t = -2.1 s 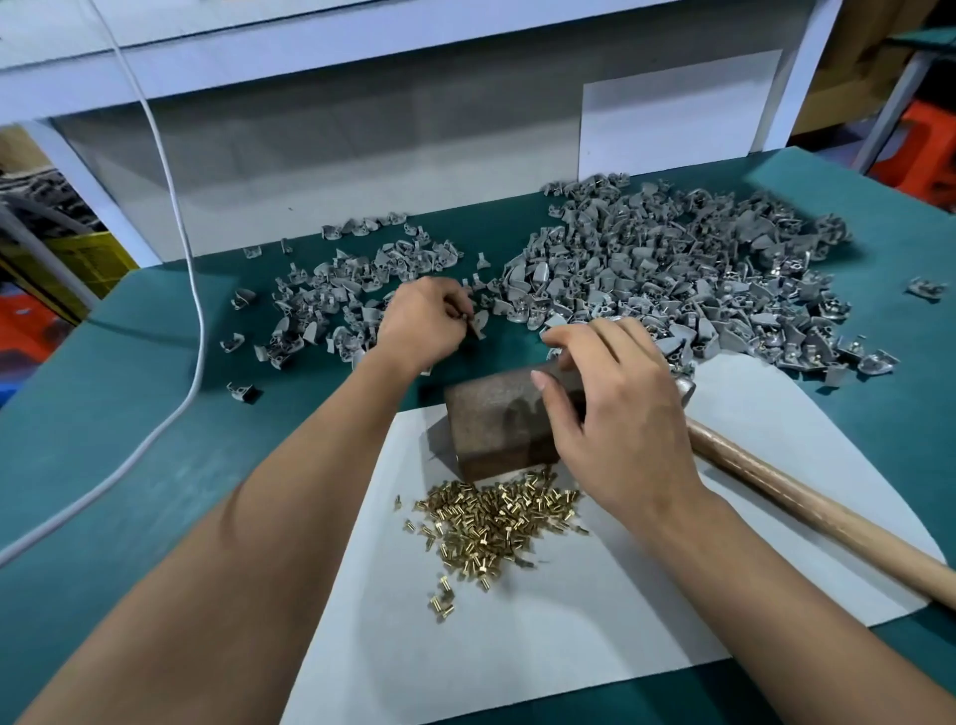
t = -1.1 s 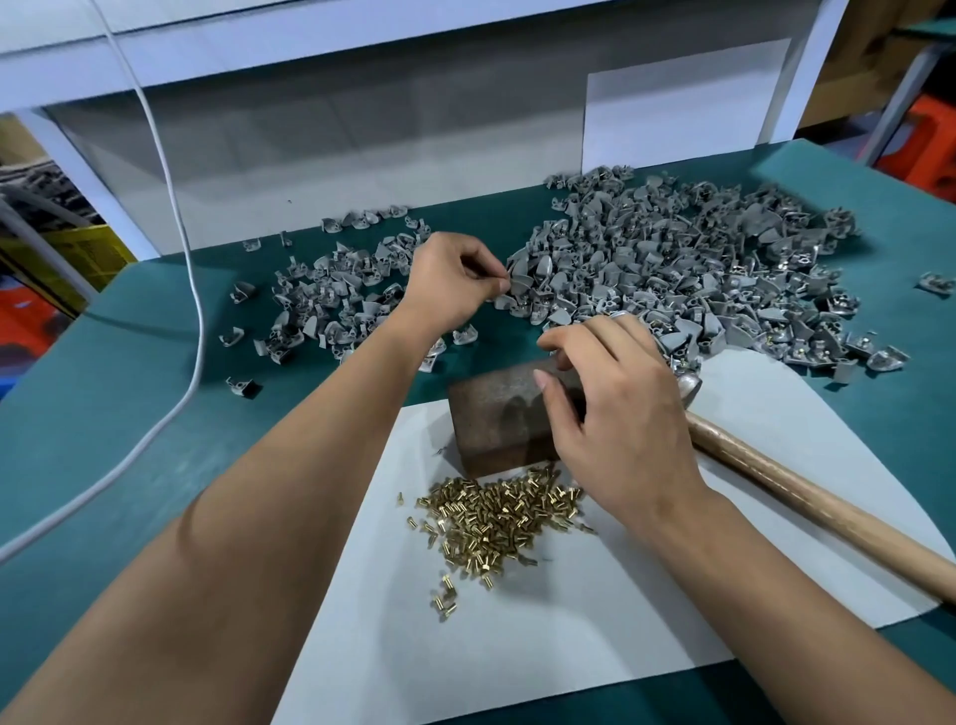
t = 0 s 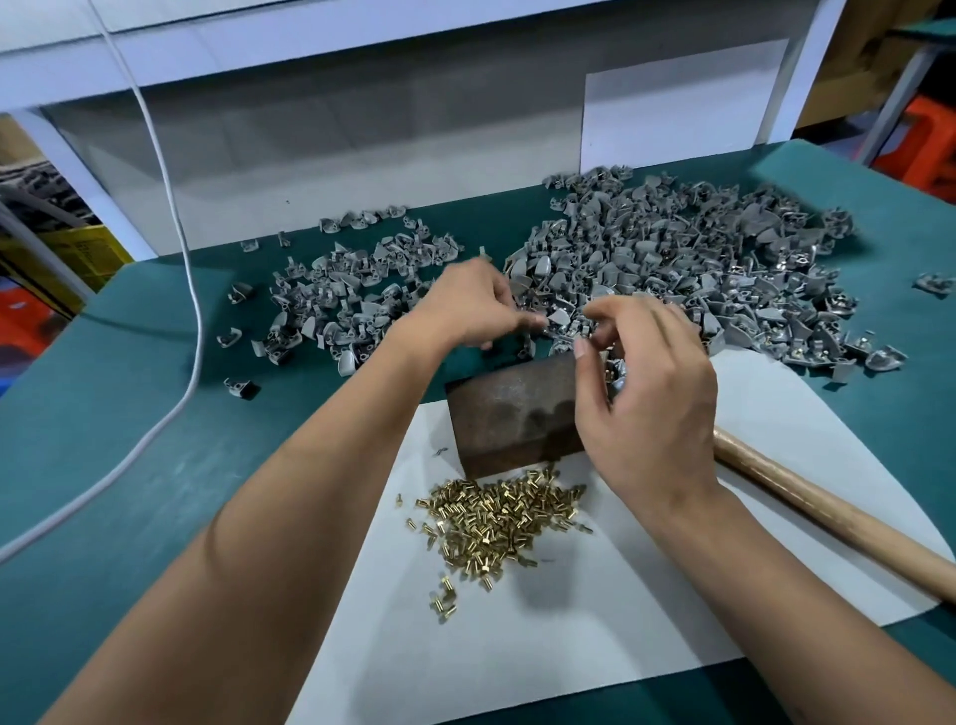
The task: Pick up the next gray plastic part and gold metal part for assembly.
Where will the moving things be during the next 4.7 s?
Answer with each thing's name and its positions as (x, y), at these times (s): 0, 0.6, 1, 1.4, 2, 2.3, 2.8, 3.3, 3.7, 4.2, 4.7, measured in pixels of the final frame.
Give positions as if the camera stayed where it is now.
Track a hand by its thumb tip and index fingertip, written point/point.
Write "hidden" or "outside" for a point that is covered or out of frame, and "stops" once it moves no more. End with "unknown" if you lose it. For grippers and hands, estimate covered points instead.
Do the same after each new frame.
gray plastic part: (527, 341) (448, 306) (406, 351) (414, 363) (422, 366) (471, 374) (528, 402) (532, 414) (529, 408) (522, 398) (538, 381)
gold metal rivet: hidden hidden (433, 607) (499, 413) (536, 378) (553, 362) (546, 379) (544, 378) (542, 377) (539, 376) hidden
left hand: (545, 320)/(512, 329) (454, 303)/(436, 307) (434, 350)/(416, 329) (446, 368)/(434, 330) (457, 368)/(441, 333) (496, 377)/(467, 308) (541, 408)/(533, 359) (544, 412)/(535, 372) (545, 406)/(536, 373) (549, 402)/(528, 362) (543, 390)/(534, 355)
right hand: (590, 336)/(594, 311) (425, 606)/(444, 573) (423, 596)/(432, 585) (505, 410)/(506, 403) (599, 359)/(609, 343) (578, 361)/(561, 346) (556, 379)/(551, 355) (553, 393)/(564, 355) (557, 389)/(559, 359) (557, 369)/(554, 358) (566, 362)/(560, 360)

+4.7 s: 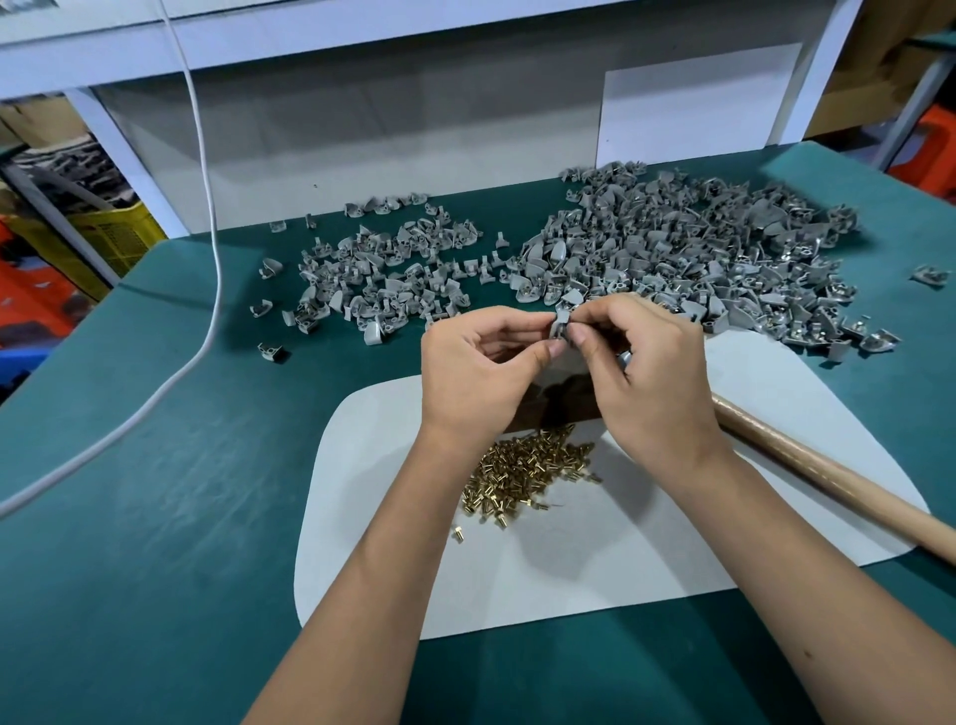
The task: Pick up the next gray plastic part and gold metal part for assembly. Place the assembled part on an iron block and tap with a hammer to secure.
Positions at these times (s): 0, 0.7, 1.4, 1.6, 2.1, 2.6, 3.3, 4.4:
wooden-handled hammer: (783, 453) (783, 453) (783, 453) (769, 447) (598, 316) (584, 275) (544, 312) (688, 347)
gray plastic part: (560, 323) (566, 333) (539, 324) (544, 361) stops
left hand: (559, 352)/(551, 320) (571, 359)/(573, 335) (545, 341)/(539, 314) (535, 356)/(542, 348) (532, 370)/(529, 364) (532, 371)/(532, 364) (533, 372)/(529, 362) (526, 362)/(533, 357)
right hand: (581, 326)/(575, 324) (584, 332)/(581, 331) (664, 344)/(692, 349) (674, 412)/(725, 413) (599, 323)/(615, 360) (593, 280)/(610, 303) (557, 304)/(574, 319) (701, 358)/(726, 370)

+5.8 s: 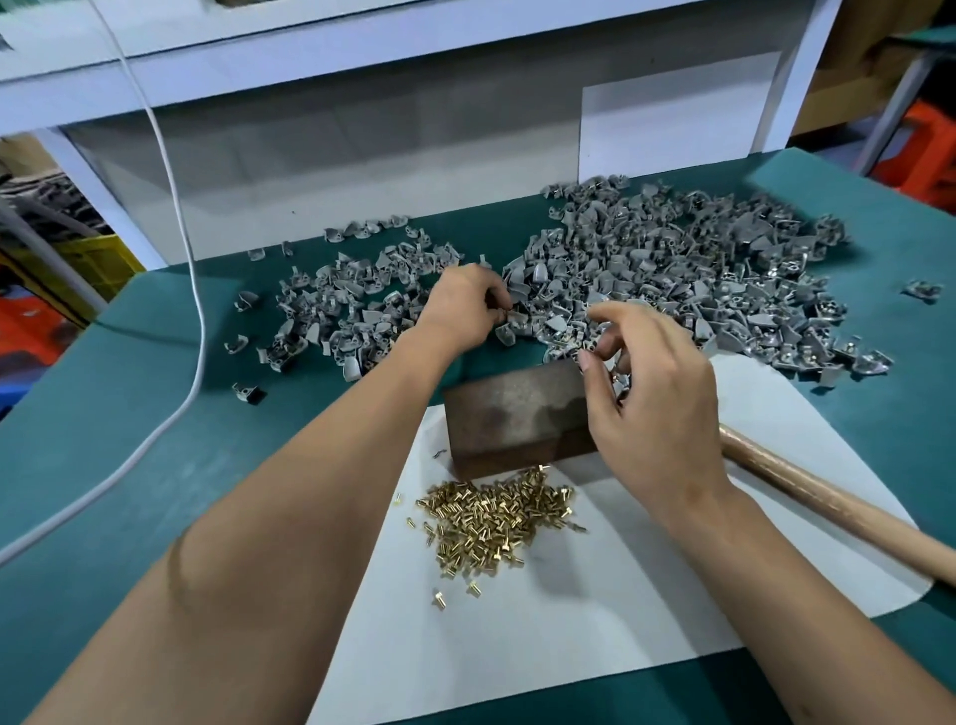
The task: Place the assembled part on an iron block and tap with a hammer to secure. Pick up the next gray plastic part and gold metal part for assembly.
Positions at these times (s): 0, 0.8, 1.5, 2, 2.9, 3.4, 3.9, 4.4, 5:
gray plastic part: (503, 315) (449, 339) (508, 300) hidden hidden hidden hidden hidden hidden
gray plastic part: hidden hidden hidden hidden (485, 326) (458, 298) (470, 399) (504, 410) (510, 417)
gold metal rivet: hidden hidden hidden hidden hidden (475, 463) (517, 400) (514, 417) hidden
left hand: (491, 316)/(500, 310) (460, 355)/(444, 325) (512, 304)/(508, 293) (506, 321)/(527, 324) (460, 323)/(476, 323) (455, 302)/(453, 286) (501, 418)/(475, 383) (524, 425)/(505, 388) (513, 427)/(505, 401)
right hand: (589, 352)/(594, 314) (441, 546)/(454, 521) (480, 498)/(467, 493) (472, 491)/(465, 488) (476, 479)/(458, 477) (489, 445)/(476, 449) (531, 396)/(528, 392) (530, 405)/(522, 400) (538, 412)/(522, 404)

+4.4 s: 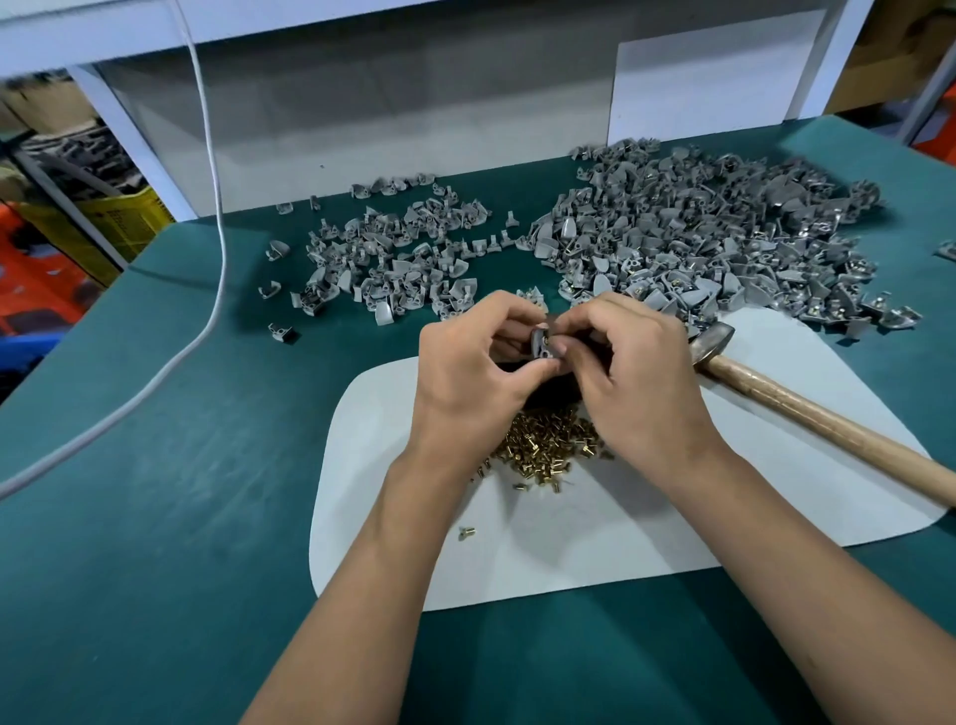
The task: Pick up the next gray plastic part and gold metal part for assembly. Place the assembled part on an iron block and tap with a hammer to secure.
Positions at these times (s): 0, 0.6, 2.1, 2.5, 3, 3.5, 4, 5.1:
wooden-handled hammer: (807, 414) (807, 414) (807, 414) (807, 414) (699, 358) (701, 256) (573, 297) (593, 239)
left hand: (557, 358)/(542, 321) (547, 360)/(541, 333) (566, 363)/(555, 329) (571, 362)/(557, 328) (552, 348)/(543, 340) (541, 357)/(533, 352) stops
right hand: (564, 339)/(556, 333) (571, 346)/(556, 337) (576, 335)/(571, 331) (577, 342)/(572, 338) (710, 354)/(733, 349) (696, 278)/(709, 309) (579, 306)/(605, 332) (582, 266)/(601, 282)

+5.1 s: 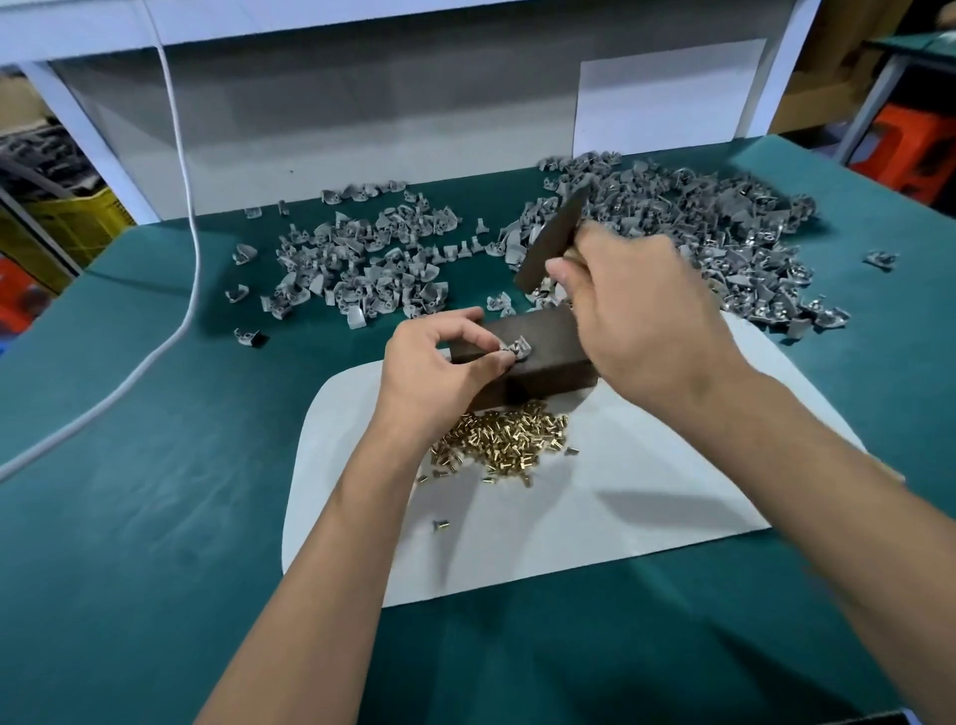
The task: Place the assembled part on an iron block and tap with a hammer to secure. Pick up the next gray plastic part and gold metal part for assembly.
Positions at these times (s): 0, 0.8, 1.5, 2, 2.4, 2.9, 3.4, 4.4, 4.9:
wooden-handled hammer: (553, 239) (681, 300) (718, 361) (745, 406) stops
gray plastic part: (518, 348) (515, 346) (553, 318) (494, 244) hidden hidden hidden hidden hidden
gray plastic part: hidden hidden hidden hidden hidden hidden hidden (456, 250) (386, 293)
left hand: (513, 356)/(507, 351) (499, 344)/(503, 344) (464, 308)/(477, 326) (371, 299)/(402, 310) (372, 300)/(404, 313) (375, 301)/(407, 316) (376, 301)/(408, 313) (381, 300)/(407, 311) (383, 296)/(376, 285)
right hand: (546, 268)/(564, 283) (662, 312)/(693, 323) (538, 328)/(546, 321) (501, 250)/(504, 246) (509, 243)/(496, 245) (493, 224)/(504, 218) (518, 236)/(503, 233) (462, 257)/(448, 238) (417, 323)/(398, 285)

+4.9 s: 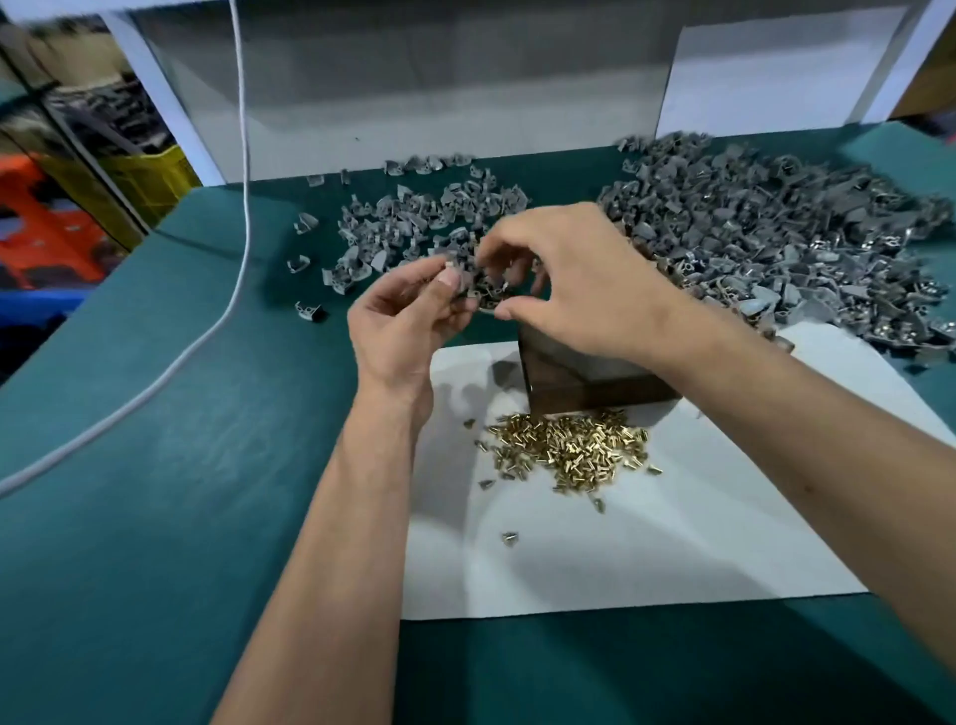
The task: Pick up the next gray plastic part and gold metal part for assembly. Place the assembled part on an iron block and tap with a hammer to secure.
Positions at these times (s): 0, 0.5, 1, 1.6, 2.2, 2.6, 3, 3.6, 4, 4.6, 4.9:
wooden-handled hammer: (783, 345) (783, 345) (783, 345) (783, 345) (783, 345) (783, 345) (783, 345) (783, 345) (783, 345) (799, 294) (699, 287)
gray plastic part: (460, 280) (448, 295) (577, 308) (593, 320) (591, 318) (604, 313) (600, 313) (608, 320) (602, 307) (610, 347) (611, 347)
gold metal rivet: hidden hidden (609, 312) (605, 325) (600, 327) (591, 310) (592, 310) (593, 311) (594, 311) (609, 346) (610, 347)
left hand: (456, 282)/(451, 270) (450, 286)/(431, 285) (580, 332)/(564, 296) (594, 345)/(585, 309) (592, 339)/(585, 307) (592, 333)/(585, 290) (605, 343)/(592, 306) (601, 343)/(600, 321) (590, 319)/(587, 288) (595, 346)/(594, 325) (592, 348)/(593, 344)
right hand: (493, 316)/(476, 273) (466, 403)/(461, 413) (623, 318)/(613, 298) (614, 324)/(621, 309) (619, 326)/(621, 299) (625, 312)/(623, 304) (626, 311)/(622, 303) (631, 319)/(626, 315) (692, 295)/(684, 298) (780, 306)/(790, 335) (682, 294)/(694, 336)

